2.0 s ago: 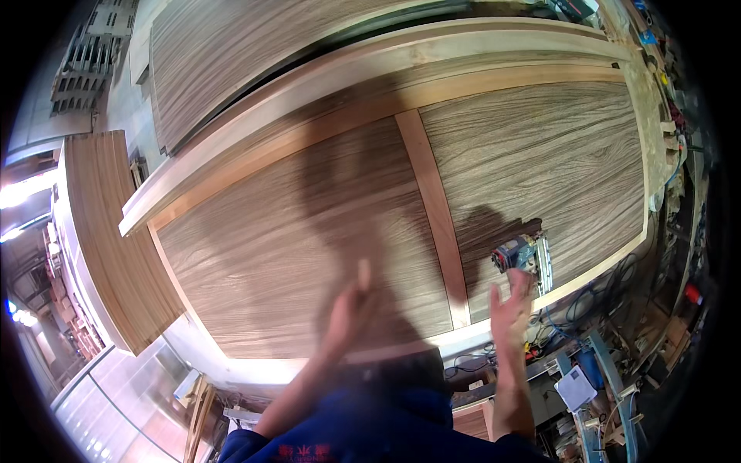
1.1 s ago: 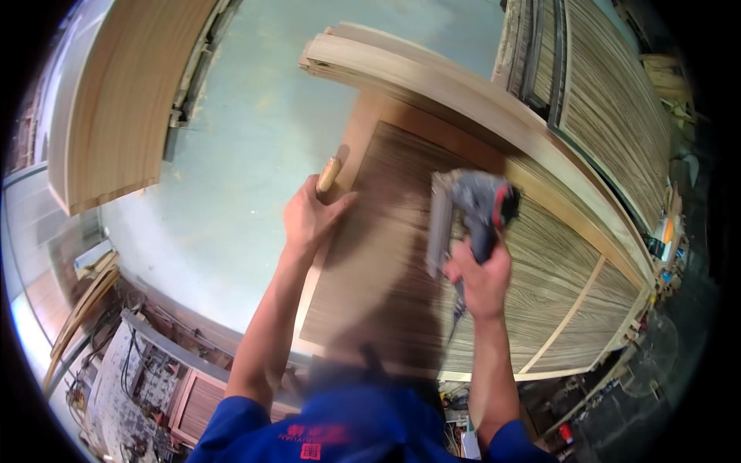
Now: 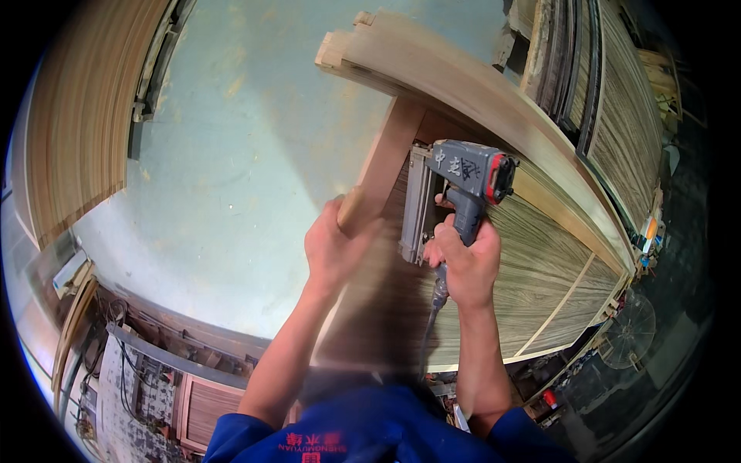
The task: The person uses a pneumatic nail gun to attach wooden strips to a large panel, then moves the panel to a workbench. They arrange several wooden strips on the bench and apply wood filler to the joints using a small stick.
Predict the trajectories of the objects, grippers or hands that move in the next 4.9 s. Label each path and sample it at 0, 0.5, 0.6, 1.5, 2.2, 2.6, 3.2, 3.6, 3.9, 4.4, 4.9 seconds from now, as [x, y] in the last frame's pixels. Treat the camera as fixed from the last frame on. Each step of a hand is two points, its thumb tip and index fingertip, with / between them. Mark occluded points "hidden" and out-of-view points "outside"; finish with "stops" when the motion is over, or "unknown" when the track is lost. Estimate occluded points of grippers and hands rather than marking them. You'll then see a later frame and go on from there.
grey and red pneumatic nail gun: [461, 185] [467, 210] [465, 239] [494, 395] [513, 386] [520, 384] [586, 295] [594, 274] [595, 273] [596, 271] [594, 277]
putty knife with wooden handle: [350, 208] [354, 208] [345, 205] [492, 350] [493, 359] [491, 351] [477, 380] [480, 383] [479, 384] [484, 383] [487, 384]
left hand: [377, 222]/[349, 207] [377, 220]/[350, 204] [365, 215]/[345, 199] [492, 353]/[494, 349] [495, 358]/[494, 357] [492, 353]/[492, 349] [469, 369]/[469, 364] [470, 372]/[475, 365] [469, 372]/[475, 367] [475, 373]/[480, 367] [478, 373]/[478, 369]
right hand: [441, 225]/[440, 204] [442, 248]/[444, 227] [445, 278]/[443, 264] [483, 407]/[486, 400] [502, 395]/[505, 392] [509, 393]/[510, 391] [577, 308]/[579, 299] [586, 286]/[587, 276] [586, 287]/[587, 276] [587, 285]/[588, 276] [584, 291]/[586, 282]

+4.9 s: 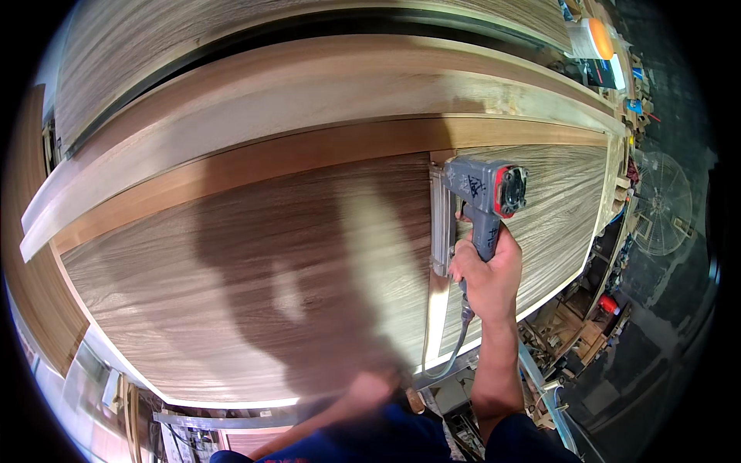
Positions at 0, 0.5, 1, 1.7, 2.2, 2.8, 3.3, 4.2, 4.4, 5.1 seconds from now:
grey and red pneumatic nail gun: [477, 200] [482, 206] [482, 213] [490, 331] [470, 365] [398, 389] [284, 429] [317, 438] [374, 410] [423, 381]
putty knife with wooden handle: [412, 397] [414, 398] [414, 397] [386, 365] [355, 396] [165, 426] [154, 379] [148, 376] [130, 359] [113, 374]
left hand: [390, 386]/[393, 379] [391, 388]/[395, 379] [389, 388]/[395, 379] [393, 352]/[399, 344] [368, 383]/[369, 377] [166, 421]/[166, 419] [157, 383]/[149, 373] [154, 375]/[147, 365] [140, 356]/[135, 345] [119, 367]/[115, 360]
right hand: [462, 245]/[461, 220] [462, 249]/[465, 225] [462, 258]/[465, 234] [476, 359]/[478, 348] [463, 385]/[466, 376] [402, 405]/[400, 394] [293, 446]/[295, 435] [322, 453]/[324, 445] [375, 424]/[381, 421] [419, 393]/[431, 385]

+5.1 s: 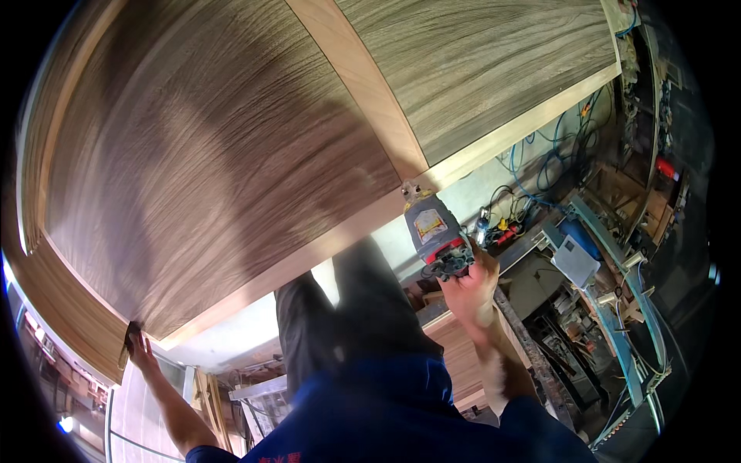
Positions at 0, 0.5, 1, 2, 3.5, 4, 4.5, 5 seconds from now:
grey and red pneumatic nail gun: [437, 235] [437, 229] [439, 227] [437, 255] [157, 333] [169, 343] [178, 344] [286, 326]
putty knife with wooden handle: [127, 344] [128, 345] [129, 345] [133, 344] [221, 360] [221, 359] [221, 360] [202, 323]
left hand: [130, 333]/[129, 330] [129, 335]/[128, 331] [130, 335]/[130, 332] [135, 336]/[135, 331] [216, 356]/[228, 351] [217, 356]/[228, 350] [218, 357]/[229, 352] [198, 320]/[197, 317]
right hand: [437, 260]/[452, 239] [440, 254]/[445, 237] [443, 256]/[449, 231] [429, 294]/[441, 290] [176, 350]/[170, 342] [187, 362]/[184, 355] [196, 363]/[191, 354] [294, 351]/[292, 333]

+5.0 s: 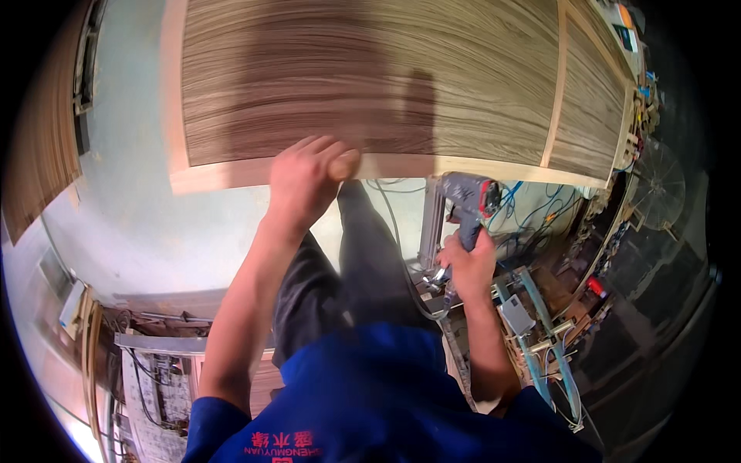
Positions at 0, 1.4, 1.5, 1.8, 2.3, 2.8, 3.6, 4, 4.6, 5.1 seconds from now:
grey and red pneumatic nail gun: [464, 207] [482, 197] [484, 197] [507, 188] [540, 59] outside outside outside [501, 190] [524, 274]
putty knife with wooden handle: [343, 166] [390, 163] [385, 166] [377, 116] outside outside outside outside outside [508, 130]
left hand: [339, 159]/[347, 154] [370, 157]/[376, 154] [370, 158]/[378, 154] [378, 106]/[391, 97] outside outside outside outside outside [512, 148]/[504, 147]
right hand: [449, 239]/[450, 222] [469, 224]/[470, 211] [471, 225]/[473, 212] [501, 217]/[502, 205] [537, 83]/[532, 74] outside outside outside [513, 214]/[512, 199] [522, 291]/[524, 285]

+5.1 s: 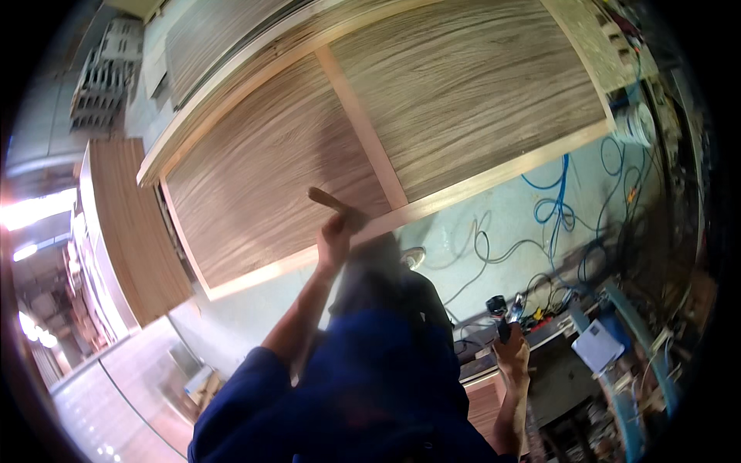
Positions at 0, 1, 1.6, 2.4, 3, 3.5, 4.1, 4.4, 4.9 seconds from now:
grey and red pneumatic nail gun: [500, 316] [439, 93] [387, 94] [358, 100] [538, 151] [625, 133] [648, 83] [651, 62] hidden
putty knife with wooden handle: [337, 206] [356, 155] [363, 161] [372, 149] [394, 166] [558, 70] [557, 90] [572, 158] [570, 283]
left hand: [349, 216]/[353, 217] [362, 149]/[359, 150] [366, 151]/[364, 155] [376, 155]/[367, 150] [415, 161]/[414, 163] [580, 89]/[571, 92] [559, 86]/[555, 86] [537, 231]/[527, 238] [565, 269]/[559, 277]
right hand: [498, 338]/[507, 329] [454, 109]/[448, 100] [404, 107]/[398, 106] [379, 108]/[384, 108] [553, 165]/[551, 149] [631, 149]/[630, 147] [651, 95]/[651, 94] [649, 69]/[653, 68] [641, 70]/[639, 68]

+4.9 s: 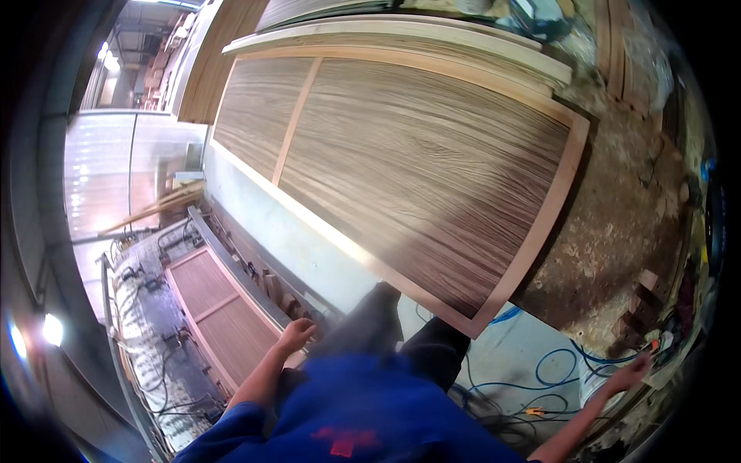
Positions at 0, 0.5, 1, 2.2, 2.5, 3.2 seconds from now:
putty knife with wooden handle: [310, 337] [312, 311] hidden hidden hidden hidden
large wood-grain panel with light frame: [307, 127] [307, 127] [307, 127] [290, 145] [246, 173] [188, 145]
left hand: [315, 327]/[315, 328] [313, 310]/[314, 310] [285, 267]/[289, 265] [270, 196]/[285, 200] [232, 220]/[245, 218] [180, 154]/[192, 146]
right hand: [643, 357]/[647, 353] [242, 374]/[245, 375] [223, 371]/[228, 377] [342, 251]/[347, 248] [288, 281]/[294, 278] [122, 227]/[153, 212]

